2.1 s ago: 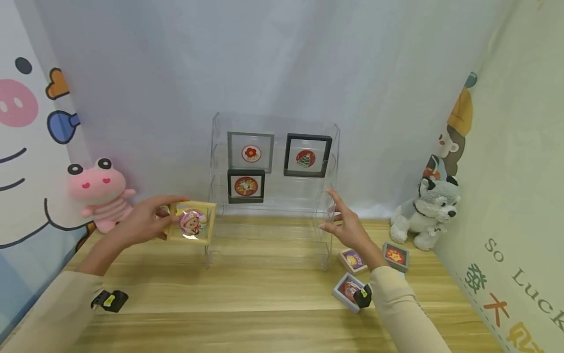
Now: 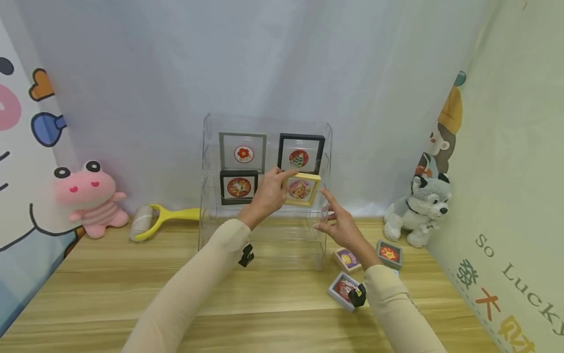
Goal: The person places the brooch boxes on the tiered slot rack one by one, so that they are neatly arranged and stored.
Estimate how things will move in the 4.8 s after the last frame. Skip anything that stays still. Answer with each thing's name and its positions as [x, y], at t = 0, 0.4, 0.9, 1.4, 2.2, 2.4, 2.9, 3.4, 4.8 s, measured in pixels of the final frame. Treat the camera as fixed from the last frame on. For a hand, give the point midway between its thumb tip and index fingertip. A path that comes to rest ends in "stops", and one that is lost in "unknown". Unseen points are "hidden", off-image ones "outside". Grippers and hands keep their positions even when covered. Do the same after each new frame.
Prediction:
left hand: [289, 177] [287, 180] [279, 176] [223, 171] [217, 199] stops
right hand: [313, 206] [312, 206] [312, 206] [312, 205] [312, 205] [314, 205] [329, 217] [343, 260] [335, 284]

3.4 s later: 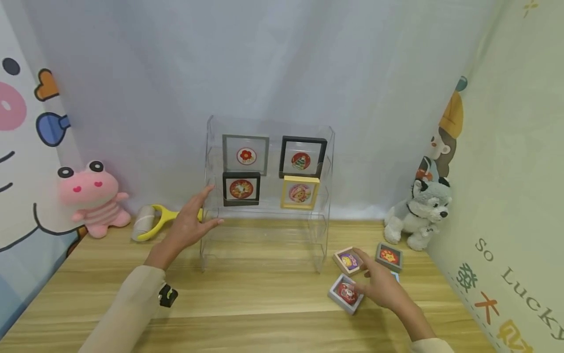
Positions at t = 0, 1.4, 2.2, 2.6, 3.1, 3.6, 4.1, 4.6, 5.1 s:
lavender brooch box: [346, 293] [339, 293] [305, 225] [292, 218] [294, 223] stops
right hand: [344, 262] [336, 285] [305, 218] [292, 212] [294, 218] [296, 219] [298, 219] [321, 208] [354, 232]

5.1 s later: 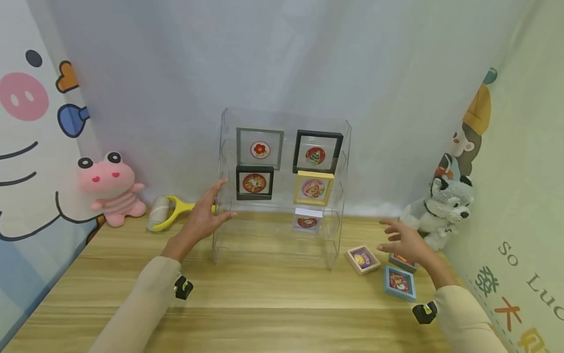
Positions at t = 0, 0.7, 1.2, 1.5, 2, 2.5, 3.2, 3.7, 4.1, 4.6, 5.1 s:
light blue brooch box: [400, 283] [400, 283] [399, 282] [399, 281] [400, 278] [398, 278] [388, 265] [360, 247] [328, 229] [282, 215] [258, 211]
right hand: [368, 230] [389, 270] [389, 276] [389, 275] [390, 273] [391, 273] [382, 258] [356, 241] [326, 224] [284, 211] [260, 208]

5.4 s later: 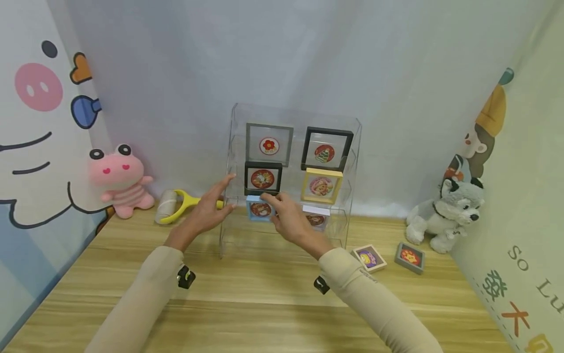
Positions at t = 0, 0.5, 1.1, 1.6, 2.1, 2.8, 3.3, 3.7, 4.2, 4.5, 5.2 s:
peach box with purple brooch: [369, 259] [369, 259] [369, 259] [369, 259] [369, 259] [369, 259] [368, 258] [368, 257] [369, 255] [369, 254] [379, 247]
right hand: [263, 204] [264, 207] [265, 207] [296, 193] [354, 202] [363, 245] [361, 251] [362, 250] [363, 253] [364, 251] [376, 242]

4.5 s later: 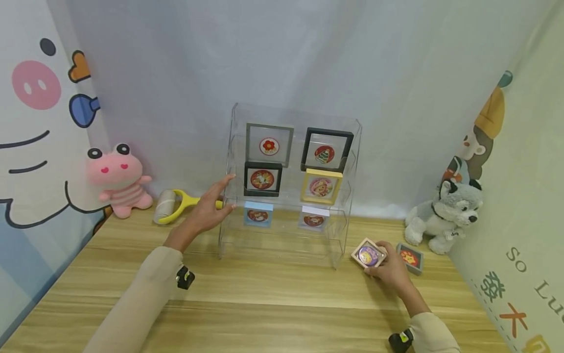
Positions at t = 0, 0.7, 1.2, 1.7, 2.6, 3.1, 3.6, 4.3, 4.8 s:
peach box with purple brooch: [369, 255] [379, 248] [372, 231] [321, 237] [265, 240] [256, 244] stops
right hand: [363, 252] [375, 242] [369, 226] [322, 234] [268, 236] [260, 238] [260, 239] [286, 230] [353, 204]

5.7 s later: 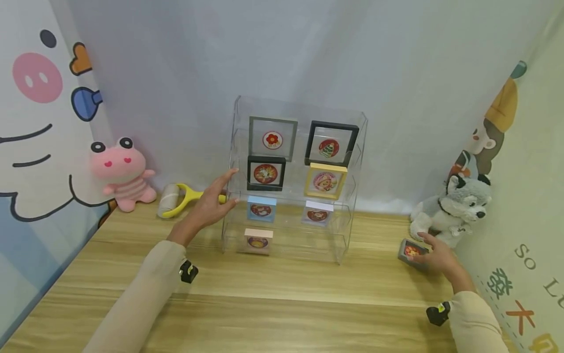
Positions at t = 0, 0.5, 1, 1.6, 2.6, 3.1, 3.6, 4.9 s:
small gray brooch box: [412, 253] [412, 253] [413, 252] [413, 249] [406, 231] [369, 230] [329, 232] [311, 245]
right hand: [404, 241] [403, 245] [402, 246] [407, 244] [401, 227] [366, 224] [325, 227] [312, 237]

